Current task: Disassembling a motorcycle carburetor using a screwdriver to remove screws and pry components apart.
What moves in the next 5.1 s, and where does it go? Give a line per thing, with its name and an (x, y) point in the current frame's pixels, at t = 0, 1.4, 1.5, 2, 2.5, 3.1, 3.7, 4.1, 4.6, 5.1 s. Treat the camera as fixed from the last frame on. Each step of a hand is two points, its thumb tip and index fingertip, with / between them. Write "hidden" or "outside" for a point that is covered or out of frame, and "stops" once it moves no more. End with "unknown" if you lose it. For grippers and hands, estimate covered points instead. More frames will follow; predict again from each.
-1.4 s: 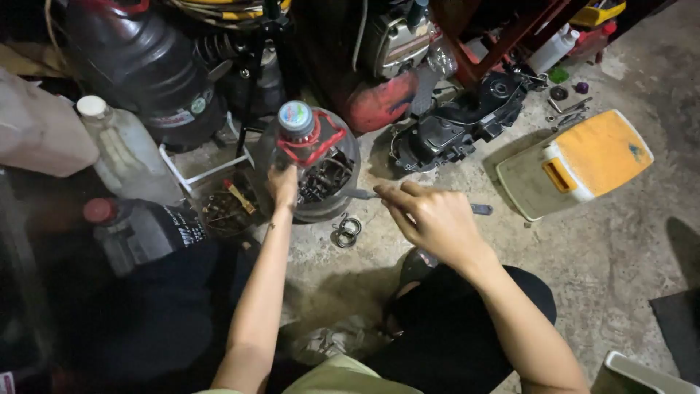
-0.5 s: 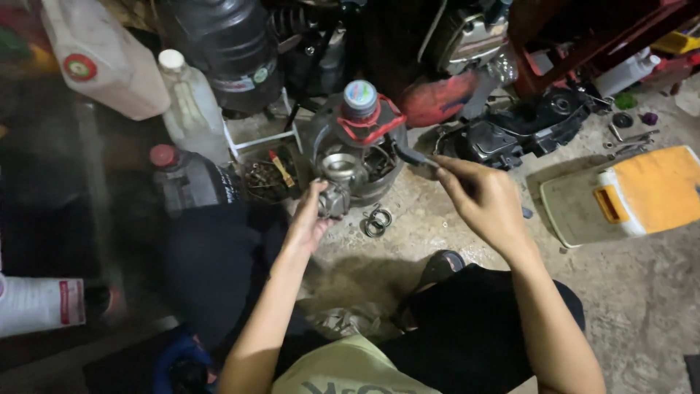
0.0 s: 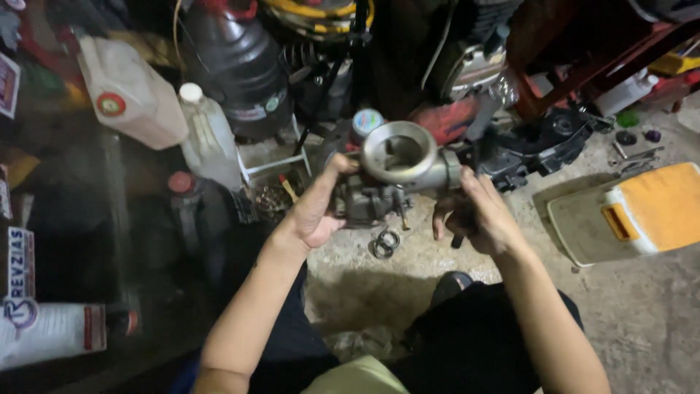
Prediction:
grey metal carburetor: (392, 175) (347, 162) (340, 158) (341, 158) (345, 158) (345, 158) (363, 163) (362, 171) (384, 193) (388, 201)
dark blue toothbrush: (472, 175) (426, 162) (409, 177) (403, 191) (392, 215) (397, 202) (428, 184) (425, 187) (441, 186) (452, 170)
left hand: (362, 158)/(379, 160) (326, 133)/(342, 136) (313, 130)/(330, 133) (311, 138)/(330, 147) (312, 141)/(330, 140) (324, 128)/(333, 145) (348, 132)/(356, 158) (336, 145)/(363, 150) (367, 164)/(375, 161) (374, 169)/(388, 169)
right hand: (462, 170)/(438, 169) (428, 194)/(428, 141) (415, 203)/(409, 157) (419, 188)/(393, 177) (394, 229)/(385, 202) (402, 219)/(391, 195) (446, 196)/(420, 180) (456, 191)/(433, 175) (437, 171)/(434, 177) (452, 158)/(439, 160)

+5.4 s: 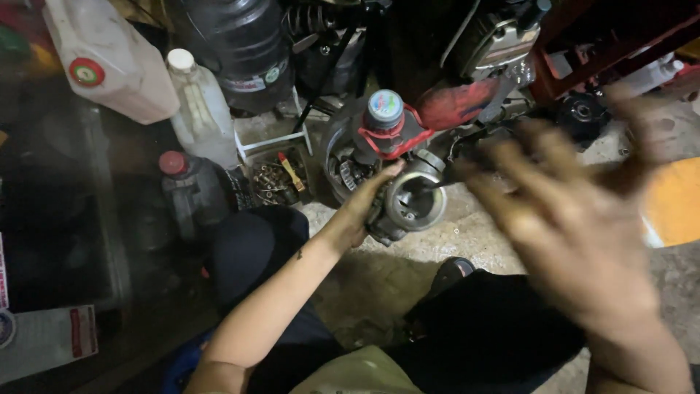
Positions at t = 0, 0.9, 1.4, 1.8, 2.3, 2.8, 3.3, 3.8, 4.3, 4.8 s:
grey metal carburetor: (409, 197) (383, 166) (360, 151) (347, 150) (367, 159) (380, 163) (394, 182) (412, 191) (414, 187) (406, 167)
dark blue toothbrush: (476, 175) (445, 204) (445, 184) (421, 206) (435, 208) (522, 160) (496, 162) (470, 163) (477, 161) (501, 156)
left hand: (397, 164)/(407, 162) (352, 142)/(370, 141) (322, 134)/(339, 148) (302, 133)/(317, 120) (334, 136)/(348, 130) (349, 139)/(363, 154) (382, 143)/(390, 146) (405, 164)/(399, 166) (420, 214)/(408, 171) (421, 214)/(384, 147)
right hand: (473, 167)/(460, 166) (455, 204)/(465, 195) (453, 181)/(465, 166) (433, 211)/(432, 205) (442, 216)/(443, 203) (528, 163)/(527, 153) (508, 176)/(492, 159) (449, 181)/(450, 190) (456, 179)/(452, 183) (471, 175)/(473, 149)

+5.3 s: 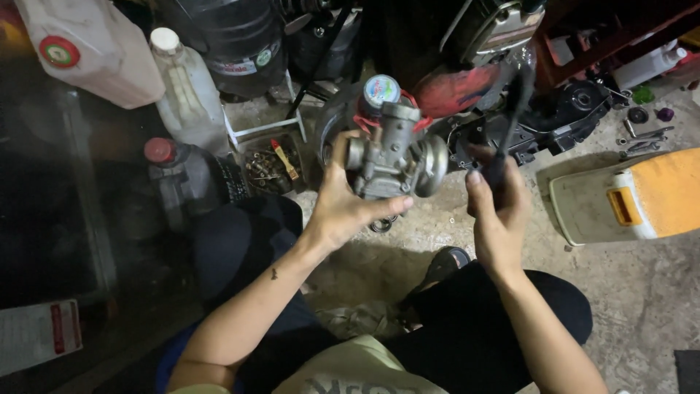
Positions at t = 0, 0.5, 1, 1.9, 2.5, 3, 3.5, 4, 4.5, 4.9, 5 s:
grey metal carburetor: (394, 159) (299, 125) (260, 126) (188, 88) (196, 100) (355, 114) (411, 150) stops
dark blue toothbrush: (501, 156) (386, 224) (347, 245) (357, 247) (365, 248) stops
red-tipped handle screwdriver: hidden hidden hidden hidden hidden (472, 97) (498, 248) (489, 238) (492, 236) (514, 220) (521, 214)
left hand: (412, 208)/(371, 140) (335, 148)/(293, 113) (289, 151)/(267, 121) (208, 123)/(196, 112) (214, 118)/(205, 87) (394, 148)/(339, 91) (431, 190)/(389, 125) (423, 193)/(386, 126) (427, 190)/(384, 125) (429, 191)/(387, 128) (428, 193)/(388, 129)
right hand: (469, 171)/(470, 150) (396, 254)/(389, 229) (348, 245)/(351, 247) (284, 124)/(283, 116) (301, 115)/(301, 104) (439, 117)/(456, 87) (479, 269)/(500, 244) (463, 249)/(491, 233) (466, 239)/(496, 231) (494, 220)/(517, 216) (496, 213)/(542, 214)

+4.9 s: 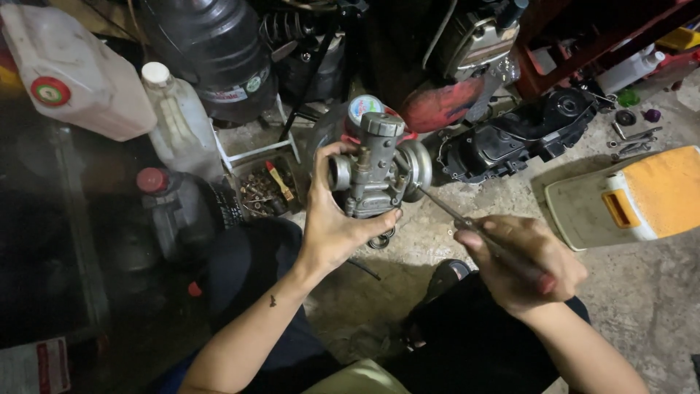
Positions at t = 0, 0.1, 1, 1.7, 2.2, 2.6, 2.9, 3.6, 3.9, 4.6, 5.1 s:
grey metal carburetor: (377, 170) (379, 171) (383, 175) (375, 169) (392, 179) (402, 187) (418, 196) (419, 205) (430, 225) (425, 226) (408, 227)
red-tipped handle screwdriver: (483, 239) (489, 232) (494, 205) (471, 217) (532, 169) (501, 225) (470, 242) (517, 248) (497, 264) (528, 301) (536, 366)
left hand: (397, 213)/(353, 153) (397, 216)/(354, 154) (397, 218)/(361, 159) (395, 208)/(349, 152) (409, 224)/(368, 164) (403, 218)/(384, 167) (407, 223)/(401, 183) (407, 214)/(396, 189) (415, 236)/(403, 216) (409, 240)/(396, 217) (386, 235)/(372, 223)
right hand: (463, 240)/(486, 235) (466, 233)/(509, 233) (480, 198)/(495, 209) (451, 224)/(464, 219) (542, 146)/(549, 172) (491, 217)/(464, 189) (443, 215)/(431, 205) (451, 245)/(461, 202) (430, 266)/(450, 215) (510, 279)/(473, 230) outside/(581, 383)

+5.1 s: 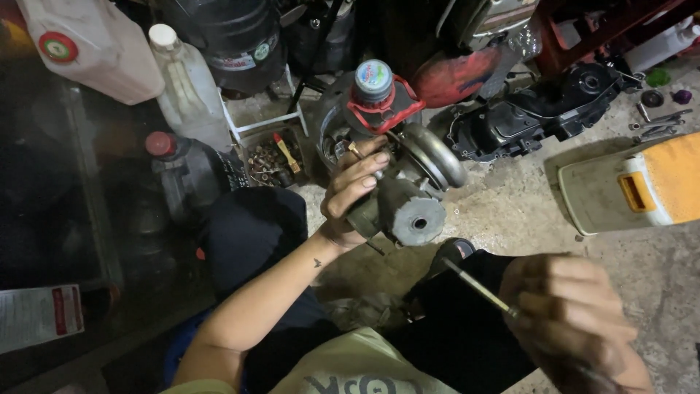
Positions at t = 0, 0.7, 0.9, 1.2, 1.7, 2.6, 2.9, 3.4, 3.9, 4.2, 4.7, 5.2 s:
grey metal carburetor: (407, 188) (395, 156) (386, 143) (377, 145) (399, 163) (424, 156) (417, 160) (391, 145) (391, 158) (373, 144) (372, 141) (370, 139)
red-tipped handle screwdriver: (525, 323) (505, 239) (536, 217) (474, 186) (469, 178) (483, 173) (478, 180) (462, 175) (460, 189) (448, 204) (453, 186) (455, 193)
left hand: (385, 197)/(370, 182) (414, 198)/(365, 136) (405, 176)/(380, 129) (393, 155)/(381, 140) (382, 143)/(395, 154) (446, 232)/(399, 117) (444, 230)/(400, 110) (392, 146)/(358, 126) (395, 136)/(380, 133) (397, 152)/(355, 122) (399, 156)/(347, 115) (397, 152)/(347, 116)
right hand: outside/(567, 336) (545, 262)/(516, 234) (576, 206)/(540, 208) (451, 184)/(444, 127) (429, 196)/(439, 128) (460, 169)/(450, 158) (449, 177)/(443, 140) (425, 163)/(431, 122) (421, 177)/(426, 135) (408, 183)/(405, 165) (407, 180)/(411, 182) (410, 182)/(416, 167)

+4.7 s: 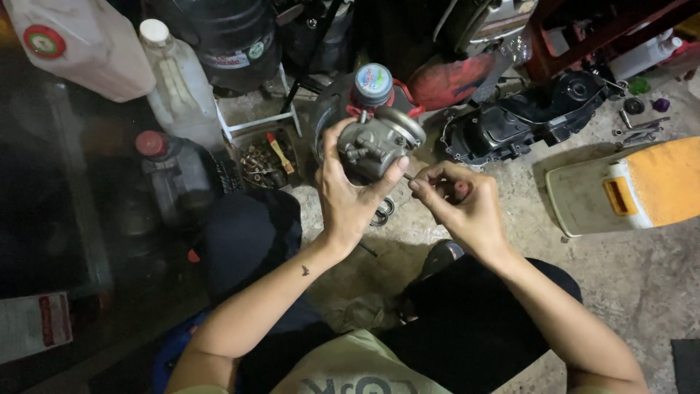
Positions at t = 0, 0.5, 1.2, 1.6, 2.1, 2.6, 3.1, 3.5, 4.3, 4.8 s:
grey metal carburetor: (380, 144) (377, 143) (375, 141) (370, 138) (369, 137) (354, 130) (330, 119) (315, 118) (312, 117) (325, 129)
red-tipped handle screwdriver: (457, 190) (460, 198) (442, 192) (438, 194) (425, 193) (419, 179) (464, 113) (407, 87) (403, 87) (505, 113)
long brass adjustment screw: (409, 177) (411, 176) (403, 169) (403, 168) (397, 161) (386, 157) (419, 91) (370, 81) (368, 78) (365, 78)
left hand: (406, 160)/(354, 118) (405, 157)/(353, 119) (400, 151)/(351, 117) (394, 146)/(342, 113) (391, 140)/(342, 109) (382, 135)/(330, 105) (354, 121)/(300, 100) (335, 121)/(282, 102) (330, 119)/(281, 100) (320, 131)/(296, 107)
right hand: (411, 183)/(415, 186) (416, 186)/(421, 171) (409, 179)/(414, 173) (391, 186)/(405, 155) (411, 175)/(396, 169) (390, 163)/(385, 158) (426, 98)/(433, 89) (381, 83)/(383, 76) (380, 85)/(385, 66) (547, 113)/(485, 86)

